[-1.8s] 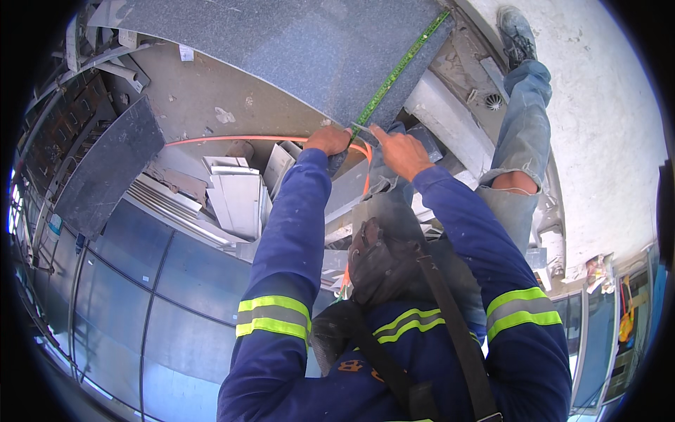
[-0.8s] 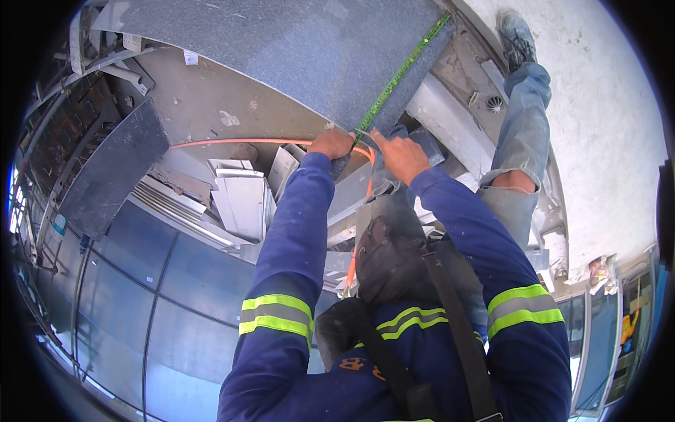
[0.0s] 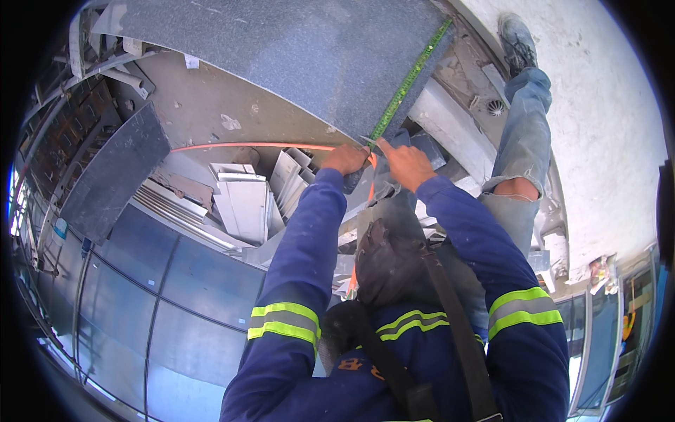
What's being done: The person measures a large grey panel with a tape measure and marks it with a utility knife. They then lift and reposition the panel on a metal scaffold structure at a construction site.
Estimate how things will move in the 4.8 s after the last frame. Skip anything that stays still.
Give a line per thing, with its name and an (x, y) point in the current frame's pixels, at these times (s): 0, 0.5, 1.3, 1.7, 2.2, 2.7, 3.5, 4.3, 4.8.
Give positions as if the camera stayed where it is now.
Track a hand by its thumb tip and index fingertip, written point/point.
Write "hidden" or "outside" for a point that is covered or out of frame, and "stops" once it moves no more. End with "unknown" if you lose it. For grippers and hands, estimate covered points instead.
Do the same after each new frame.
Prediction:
tape measure with green blade: (354, 176) (354, 175) (356, 181) (356, 178) (358, 176) (362, 181) stops
left hand: (368, 149)/(355, 159) (367, 148)/(352, 156) (369, 154)/(355, 160) (370, 151)/(357, 157) (371, 152)/(357, 157) (374, 157)/(362, 160) (370, 161)/(367, 161) stops

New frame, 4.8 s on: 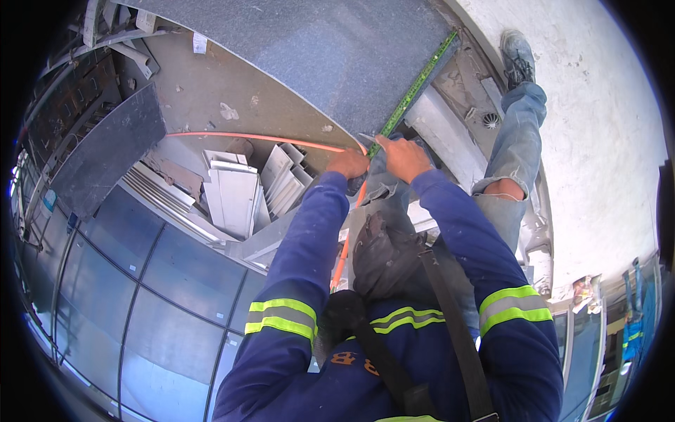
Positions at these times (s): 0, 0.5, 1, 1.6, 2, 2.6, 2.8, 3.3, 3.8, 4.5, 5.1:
tape measure with green blade: (356, 181) (358, 182) (359, 183) (358, 181) (356, 182) (361, 177) (369, 169) (359, 150) (353, 162) (377, 115) outside
knife with pale handle: (376, 140) (375, 137) (375, 138) (377, 140) (375, 138) (393, 97) (489, 72) (594, 50) (613, 55) hidden hidden
left hand: (367, 162)/(362, 161) (365, 160)/(360, 159) (366, 160)/(364, 159) (365, 159)/(364, 158) (365, 160)/(359, 161) (366, 157)/(364, 159) (373, 154)/(369, 153) (352, 151)/(348, 148) (347, 173)/(341, 168) (401, 98)/(387, 95) unknown
right hand: (393, 153)/(380, 137) (394, 155)/(381, 135) (393, 155)/(381, 135) (395, 155)/(382, 137) (396, 152)/(380, 134) (408, 119)/(401, 97) (488, 85)/(487, 61) (580, 57)/(574, 44) (597, 39)/(588, 30) unknown

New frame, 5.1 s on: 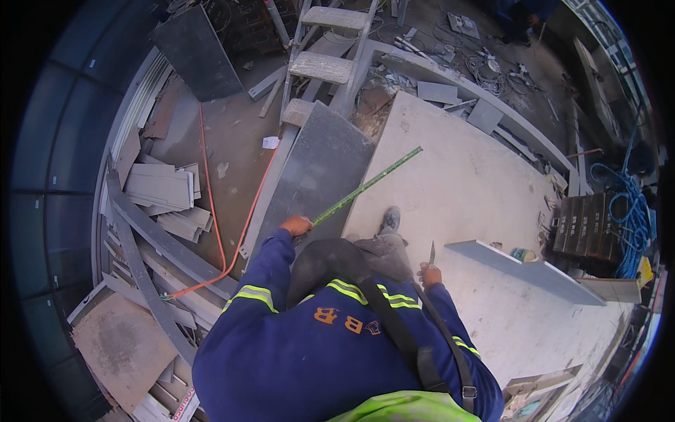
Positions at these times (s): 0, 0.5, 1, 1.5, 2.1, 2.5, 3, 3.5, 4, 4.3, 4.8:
tape measure with green blade: (302, 229) (315, 199) (387, 131) (406, 117) (397, 136) (354, 147) (331, 159) (321, 161) (308, 162) (302, 156) (306, 136)
knife with pale handle: (431, 261) (436, 164) (406, 118) (426, 105) (422, 136) (376, 150) (351, 163) (341, 163) (325, 163) (317, 156) (315, 141)
left hand: (312, 225)/(309, 226) (326, 184)/(327, 189) (389, 121)/(387, 128) (319, 121)/(300, 141) (257, 117)/(256, 115) (318, 107)/(316, 102) (325, 112)/(314, 109) (311, 111)/(302, 109) (316, 113)/(307, 111) stops
right hand: (422, 261)/(420, 261) (425, 166)/(423, 171) (393, 115)/(389, 121) (415, 98)/(412, 102) (414, 128)/(412, 130) (373, 145)/(370, 146) (347, 157)/(344, 159) (335, 157)/(332, 158) (320, 157)/(316, 159) (312, 151)/(308, 152) (316, 134)/(313, 134)

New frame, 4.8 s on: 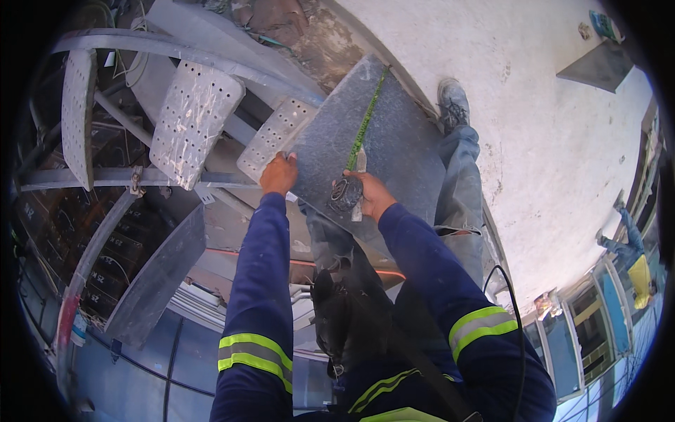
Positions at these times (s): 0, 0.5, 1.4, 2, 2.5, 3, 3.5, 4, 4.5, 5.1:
tape measure with green blade: (346, 193) (339, 176) (288, 191) (282, 201) (282, 210) stops
knife with pale handle: (360, 179) (351, 167) (313, 178) (334, 173) (319, 184) stops
left hand: (293, 155)/(283, 155) (295, 154)/(285, 153) (296, 193)/(283, 177) (288, 202)/(287, 194) stops
right hand: (347, 171)/(343, 174) (342, 159)/(335, 158) (295, 181)/(297, 187) (337, 185)/(335, 168) (335, 200)/(324, 181) stops

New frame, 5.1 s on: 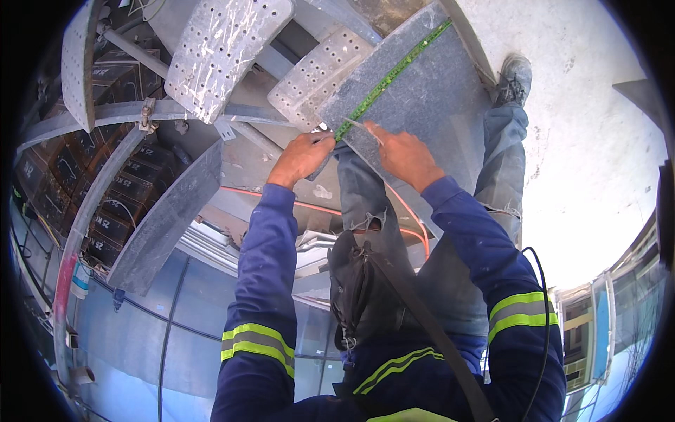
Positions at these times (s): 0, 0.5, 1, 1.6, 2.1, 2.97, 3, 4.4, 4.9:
tape measure with green blade: (322, 153) (324, 154) (328, 154) (324, 151) (323, 151) (319, 151) (320, 151) (386, 178) (371, 145)
knife with pale handle: (365, 128) (368, 131) (366, 123) (367, 119) (367, 120) (367, 123) (367, 123) (421, 133) (397, 121)
left hand: (330, 141)/(328, 138) (332, 144)/(329, 143) (339, 142)/(337, 139) (334, 139)/(332, 137) (333, 139)/(331, 137) (331, 138)/(328, 137) (331, 138)/(329, 137) (407, 168)/(392, 159) (343, 90)/(323, 88)
right hand: (389, 149)/(371, 124) (389, 148)/(373, 124) (388, 141)/(372, 117) (389, 138)/(373, 114) (389, 136)/(373, 113) (392, 142)/(373, 117) (392, 142)/(373, 117) (405, 134)/(405, 139) (381, 116)/(374, 120)

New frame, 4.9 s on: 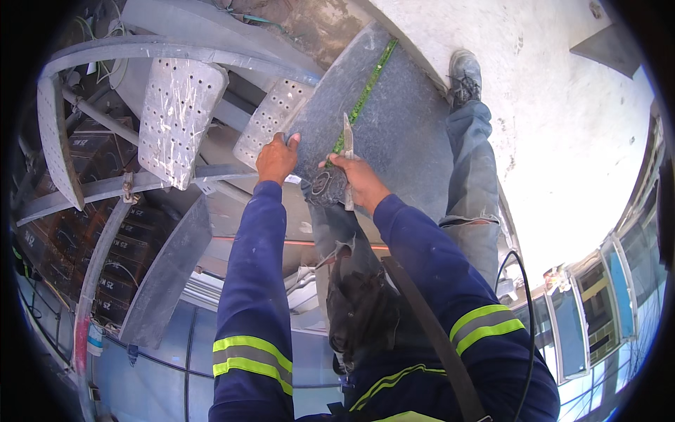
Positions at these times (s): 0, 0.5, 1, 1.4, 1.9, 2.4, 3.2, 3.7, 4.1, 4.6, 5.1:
tape measure with green blade: (329, 185) (317, 170) (386, 240) (420, 215) (589, 139) (641, 179) hidden hidden hidden hidden hidden
knife with pale handle: (349, 156) (337, 146) (411, 198) (454, 184) (608, 104) hidden hidden hidden hidden hidden hidden
left hand: (296, 136)/(280, 136) (300, 152)/(287, 155) (300, 137)/(287, 140) (301, 147)/(272, 135) (290, 266)/(277, 257) unknown
right hand: (333, 155)/(328, 160) (325, 147)/(318, 146) (391, 205)/(385, 208) (437, 182)/(426, 185) (611, 107)/(587, 91) unknown

